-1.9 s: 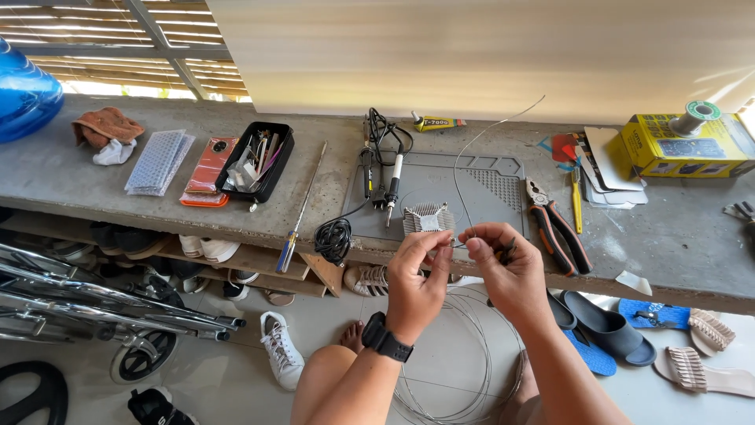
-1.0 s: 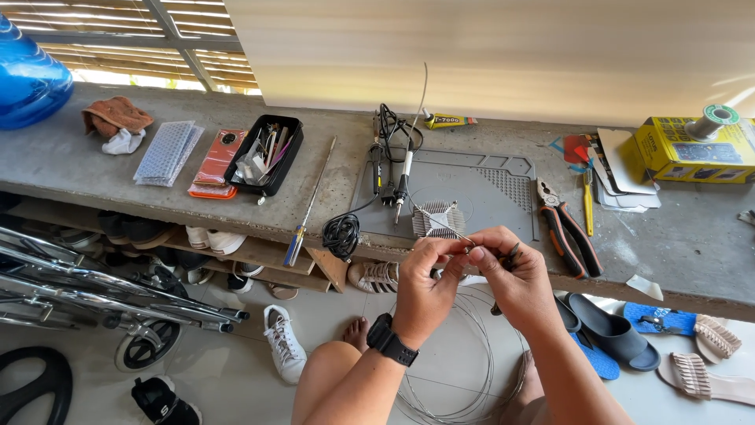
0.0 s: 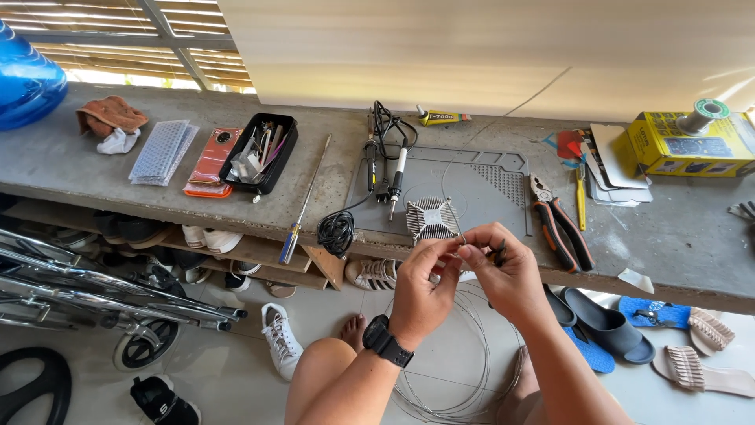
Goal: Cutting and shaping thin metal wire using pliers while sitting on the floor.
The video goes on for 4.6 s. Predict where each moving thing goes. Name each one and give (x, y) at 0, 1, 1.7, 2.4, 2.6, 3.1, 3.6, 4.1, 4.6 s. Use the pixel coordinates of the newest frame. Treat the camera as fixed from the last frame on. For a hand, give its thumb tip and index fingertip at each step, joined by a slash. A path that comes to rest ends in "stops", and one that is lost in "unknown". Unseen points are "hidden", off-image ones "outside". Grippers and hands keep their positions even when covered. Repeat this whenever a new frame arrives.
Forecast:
thin metal wire piece: (448, 207) (350, 223) (342, 222) (422, 178) (419, 179) (432, 167) (489, 193) (468, 234) (466, 239)
small yellow and black pliers: (497, 254) (431, 266) (414, 271) (463, 247) (456, 243) (474, 239) (517, 245) (511, 249) (509, 252)
black soldering iron with cord: (370, 162) (370, 162) (370, 162) (375, 149) (381, 149) (362, 144) (413, 246) (404, 262) (405, 265)
left hand: (460, 258)/(465, 241) (397, 253)/(398, 248) (383, 257)/(386, 250) (380, 160)/(365, 151) (388, 157)/(371, 159) (363, 159)/(359, 148) (408, 257)/(430, 227) (400, 271)/(409, 259) (400, 274)/(409, 264)
right hand: (461, 247)/(459, 244) (402, 267)/(395, 262) (380, 269)/(379, 264) (432, 241)/(431, 235) (427, 236)/(427, 229) (445, 223)/(442, 215) (486, 229)/(488, 222) (480, 234)/(473, 232) (474, 241)/(470, 235)

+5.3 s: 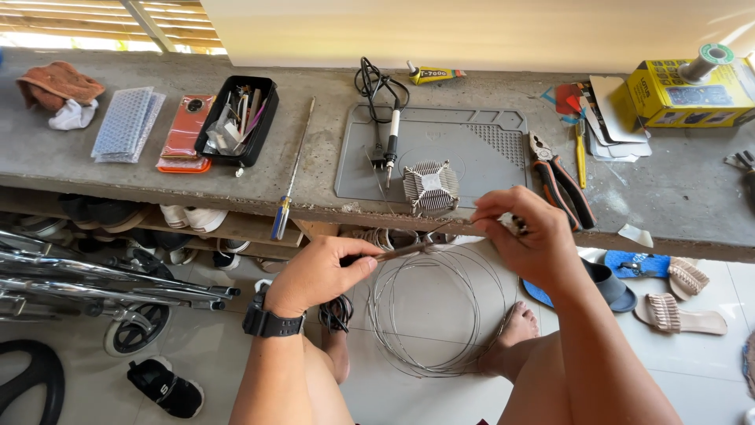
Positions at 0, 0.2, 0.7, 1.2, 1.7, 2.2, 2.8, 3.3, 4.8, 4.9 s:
thin metal wire piece: (454, 223) (470, 194) (458, 202) (451, 200) (453, 211) (440, 231) (429, 228) (366, 206) (497, 327) (516, 337)
small yellow and black pliers: (517, 223) (537, 210) (509, 217) (504, 217) (506, 222) (501, 227) (474, 222) (456, 236) (533, 384) (548, 388)
black soldering iron with cord: (375, 256) (351, 217) (335, 156) stops
left hand: (364, 266)/(381, 260) (352, 227)/(357, 213) (343, 161)/(328, 150) (341, 170)/(326, 155) (440, 222)/(460, 201) (424, 241)/(427, 226) (406, 238)/(408, 225) (356, 212)/(364, 197) (498, 352)/(494, 340) (513, 356)/(514, 351)
right hand: (476, 222)/(475, 209) (492, 202)/(505, 183) (471, 206)/(483, 190) (465, 213)/(475, 195) (458, 219)/(471, 200) (526, 187)/(495, 176) (484, 231)/(455, 172) (462, 253)/(431, 205) (517, 402)/(514, 359) (529, 403)/(527, 362)

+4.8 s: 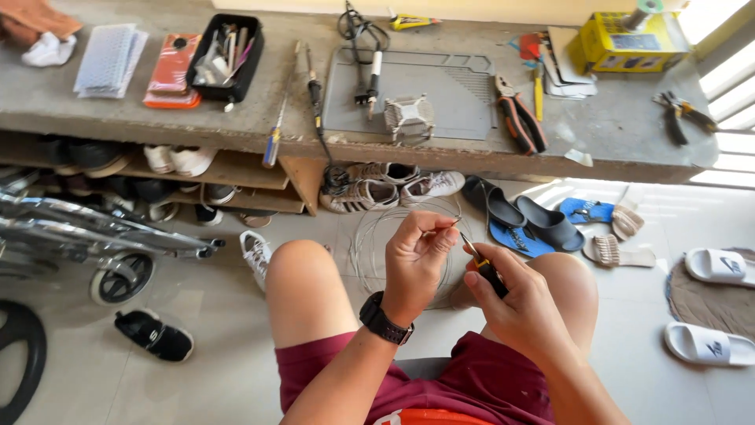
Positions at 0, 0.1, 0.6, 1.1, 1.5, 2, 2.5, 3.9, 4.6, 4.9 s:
thin metal wire piece: (457, 220) (471, 224) (488, 235) (472, 244) (463, 251) (462, 252) (468, 255) (469, 260) (470, 267) (470, 275)
small yellow and black pliers: (484, 267) (495, 267) (505, 271) (489, 273) (481, 277) (481, 279) (484, 278) (483, 281) (487, 292) (490, 300)
left hand: (457, 236)/(453, 225) (468, 236)/(468, 228) (484, 246)/(488, 237) (468, 257)/(478, 240) (457, 259)/(470, 246) (462, 254)/(469, 248) (468, 254)/(474, 249) (466, 258)/(474, 258) (477, 275)/(474, 264) (478, 280)/(475, 277)
right hand: (471, 281)/(470, 249) (480, 279)/(480, 249) (486, 281)/(486, 254) (471, 286)/(467, 269) (466, 284)/(469, 259) (459, 281)/(462, 269) (461, 279)/(465, 267) (468, 296)/(463, 285) (463, 304)/(463, 296) (460, 308)/(467, 307)

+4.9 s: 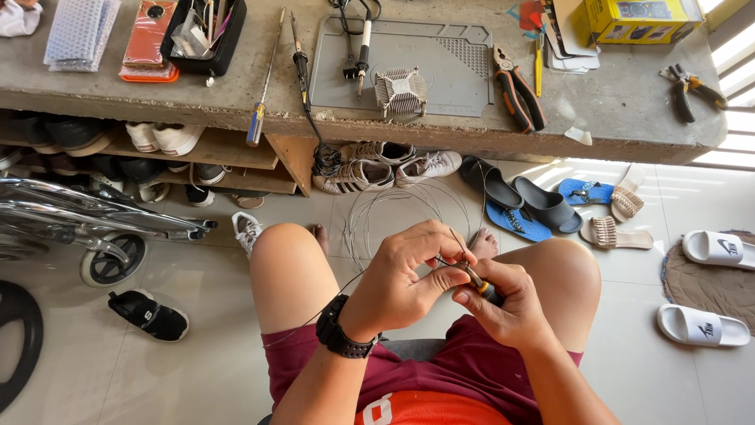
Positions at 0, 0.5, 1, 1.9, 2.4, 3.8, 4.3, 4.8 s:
thin metal wire piece: (462, 262) (473, 267) (476, 254) (480, 248) (464, 250) (463, 218) (443, 185) (439, 181)
small yellow and black pliers: (483, 287) (489, 286) (494, 276) (499, 266) (491, 262) (484, 238) (468, 202) (461, 203)
left hand: (470, 269)/(467, 266) (477, 267)/(476, 267) (475, 258)/(487, 240) (483, 251)/(485, 247) (465, 246)/(465, 250) (465, 205)/(470, 202) (446, 189)/(450, 180) (443, 183)/(450, 175)
right hand: (452, 296)/(459, 294) (456, 296)/(464, 293) (466, 289)/(467, 284) (473, 262)/(476, 252) (484, 253)/(480, 251) (461, 250)/(459, 243) (450, 205)/(452, 198) (443, 208)/(444, 204)

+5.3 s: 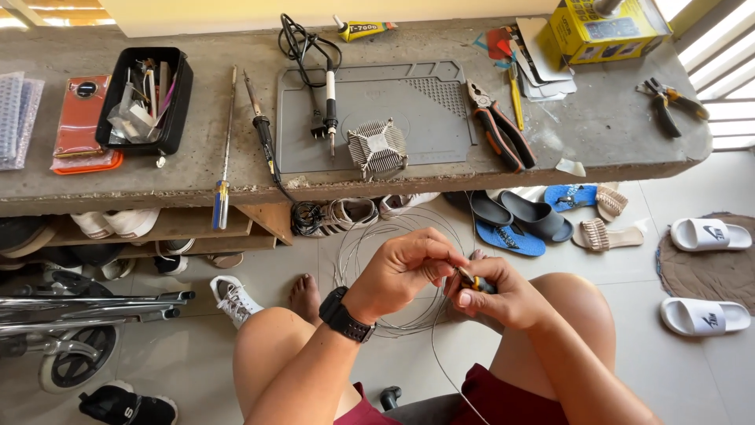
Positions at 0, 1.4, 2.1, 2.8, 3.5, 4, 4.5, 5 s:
thin metal wire piece: (453, 272) (445, 248) (431, 239) (429, 243) (432, 248) (435, 252) stops
small yellow and black pliers: (474, 282) (463, 259) (456, 252) (447, 255) (452, 261) stops
left hand: (452, 266)/(462, 258) (437, 249)/(448, 238) (423, 245)/(427, 239) (424, 243)/(425, 240) (428, 250)/(427, 250) (430, 251)/(429, 252) stops
right hand: (456, 302)/(453, 302) (438, 263)/(437, 251) (439, 254)/(438, 232) (428, 261)/(428, 232) (429, 256)/(427, 234) (429, 257)/(429, 235) (432, 260)/(433, 241) (435, 256)/(434, 245)

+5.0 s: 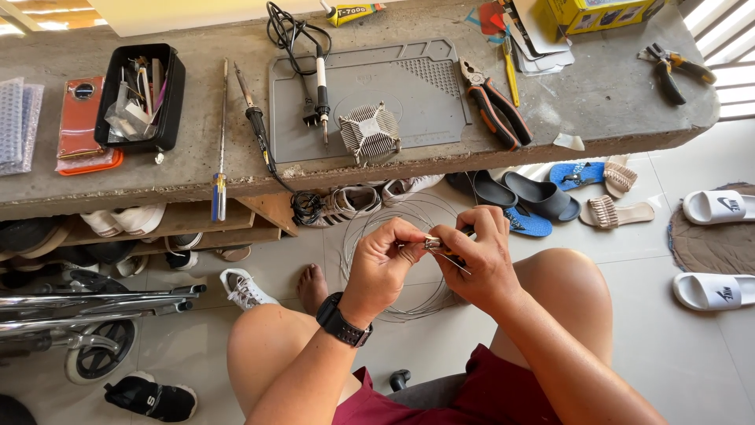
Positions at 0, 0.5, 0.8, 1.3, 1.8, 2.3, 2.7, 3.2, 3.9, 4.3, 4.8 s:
thin metal wire piece: (431, 243) (429, 235) (424, 228) (421, 222) (422, 222) (426, 224) (429, 231) (429, 232) (419, 226) (408, 225) (412, 239)
small yellow and black pliers: (452, 251) (452, 245) (444, 242) (445, 245) (445, 242) (452, 243) (453, 244) (453, 241) (449, 228) (466, 236) (460, 268)
left hand: (429, 243)/(428, 242) (424, 240)/(426, 236) (421, 232)/(424, 228) (415, 225)/(419, 219) (417, 228)/(420, 220) (421, 232)/(427, 226) (423, 222)/(421, 242) (425, 221)/(420, 239) (414, 230)/(417, 225) (404, 224)/(407, 221) (410, 235)/(414, 234)
right hand: (432, 244)/(430, 232) (434, 238)/(431, 224) (434, 246)/(430, 229) (425, 257)/(422, 238) (428, 252)/(428, 227) (437, 246)/(435, 220) (444, 245)/(444, 217) (449, 235)/(450, 207) (443, 237)/(454, 196) (457, 253)/(456, 228) (468, 272)/(452, 265)

